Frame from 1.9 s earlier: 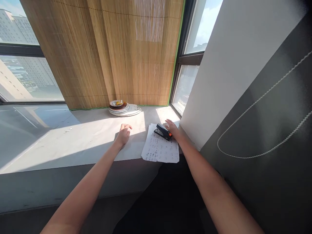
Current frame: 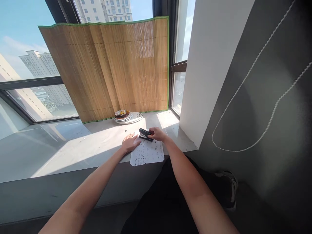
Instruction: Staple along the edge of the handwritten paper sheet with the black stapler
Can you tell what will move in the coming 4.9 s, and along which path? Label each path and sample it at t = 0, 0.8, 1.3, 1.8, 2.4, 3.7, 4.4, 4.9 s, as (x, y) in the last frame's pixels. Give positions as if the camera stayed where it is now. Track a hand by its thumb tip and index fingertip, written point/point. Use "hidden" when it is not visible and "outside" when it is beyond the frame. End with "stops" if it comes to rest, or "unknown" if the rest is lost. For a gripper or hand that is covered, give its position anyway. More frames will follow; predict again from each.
left hand: (140, 141)/(139, 136) (141, 141)/(137, 133) (141, 142)/(136, 133) (140, 141)/(135, 133) (125, 133)/(125, 129) (138, 140)/(136, 145) (130, 134)/(129, 131) (129, 138)/(130, 136)
right hand: (148, 136)/(150, 136) (154, 129)/(155, 135) unknown

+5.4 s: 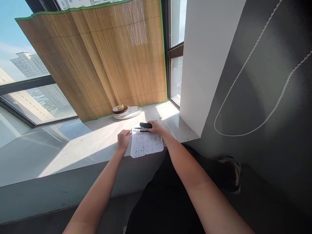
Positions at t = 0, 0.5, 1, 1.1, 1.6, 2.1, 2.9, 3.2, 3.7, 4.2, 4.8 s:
black stapler: (146, 127) (143, 131) (143, 131) (143, 131) (144, 131) (144, 130) (144, 130) (144, 131) (147, 126) (141, 133) (162, 121)
left hand: (131, 133)/(131, 130) (135, 134)/(134, 128) (137, 135)/(137, 134) (137, 135)/(137, 134) (136, 134)/(136, 134) (132, 132)/(133, 132) (136, 134)/(137, 130) (137, 135)/(137, 134) (137, 135)/(137, 133) (139, 136)/(137, 132) (142, 135)/(142, 135)
right hand: (147, 130)/(147, 127) (145, 133)/(143, 131) (145, 133)/(143, 130) (145, 133)/(143, 131) (145, 133)/(143, 131) (146, 133)/(143, 131) (146, 133)/(143, 131) (146, 133)/(144, 131) (147, 129)/(146, 125) (142, 135)/(140, 131) (162, 123)/(161, 118)

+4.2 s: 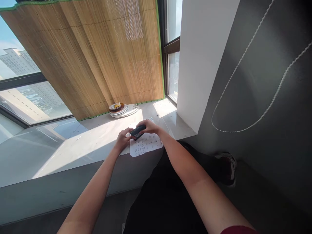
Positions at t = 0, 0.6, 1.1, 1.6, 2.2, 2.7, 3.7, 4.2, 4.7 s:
black stapler: (138, 131) (160, 119) (158, 119) (155, 120) (154, 120) (154, 121) (160, 127) (145, 128) (145, 128)
left hand: (136, 134)/(135, 131) (139, 134)/(140, 133) (149, 133)/(154, 126) (150, 134)/(154, 124) (150, 135)/(154, 125) (150, 135)/(154, 125) (129, 117)/(131, 122) (130, 115)/(132, 122) (106, 118)/(108, 125)
right hand: (139, 133)/(137, 129) (159, 121)/(158, 116) (155, 119)/(151, 116) (152, 118)/(149, 118) (150, 119)/(148, 119) (153, 121)/(149, 119) (158, 129)/(155, 123) (165, 119)/(162, 116) (142, 121)/(141, 118)

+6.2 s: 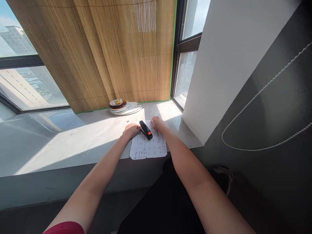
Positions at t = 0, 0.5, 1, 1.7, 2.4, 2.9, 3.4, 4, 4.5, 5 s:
black stapler: (146, 130) (146, 130) (146, 130) (145, 129) (148, 124) (148, 127) (148, 127) (147, 127) (143, 121) (141, 124)
left hand: (140, 127)/(138, 132) (139, 126)/(138, 132) (139, 126)/(138, 131) (137, 125)/(137, 130) (139, 127)/(142, 127) (135, 127)/(139, 128) (136, 127)/(138, 128) (131, 122)/(132, 121) (128, 116)/(133, 118) (130, 119)/(132, 118)

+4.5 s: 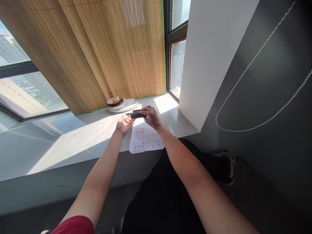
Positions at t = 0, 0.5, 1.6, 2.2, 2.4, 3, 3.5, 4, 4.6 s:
black stapler: (138, 114) (136, 116) (142, 124) stops
left hand: (125, 113)/(131, 113) (128, 115)/(130, 114) (138, 119)/(136, 120) (138, 119)/(136, 120) (138, 119)/(136, 120) (129, 119)/(130, 117) (130, 121)/(132, 120) (131, 117)/(131, 118) (133, 116)/(132, 115)
right hand: (142, 115)/(136, 114) (138, 117)/(133, 120) (138, 121)/(134, 118) (138, 119)/(134, 120) (136, 119)/(134, 120) (161, 116)/(160, 112) (164, 114)/(162, 112) (142, 122)/(141, 119) (143, 126)/(141, 123)

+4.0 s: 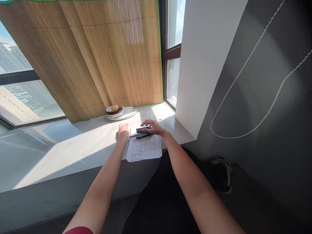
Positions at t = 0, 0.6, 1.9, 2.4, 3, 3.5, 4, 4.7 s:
black stapler: (143, 131) (143, 132) (147, 126) (147, 127) (151, 125) (149, 127) (149, 127) (151, 125)
left hand: (130, 125)/(130, 126) (132, 124)/(131, 123) (137, 127)/(137, 125) (140, 130)/(140, 128) stops
right hand: (141, 129)/(140, 127) (142, 134)/(140, 130) (146, 128)/(144, 124) (146, 128)/(144, 125) (148, 126)/(146, 123) (147, 128)/(144, 125) (147, 128)/(145, 126) (150, 125)/(146, 122)

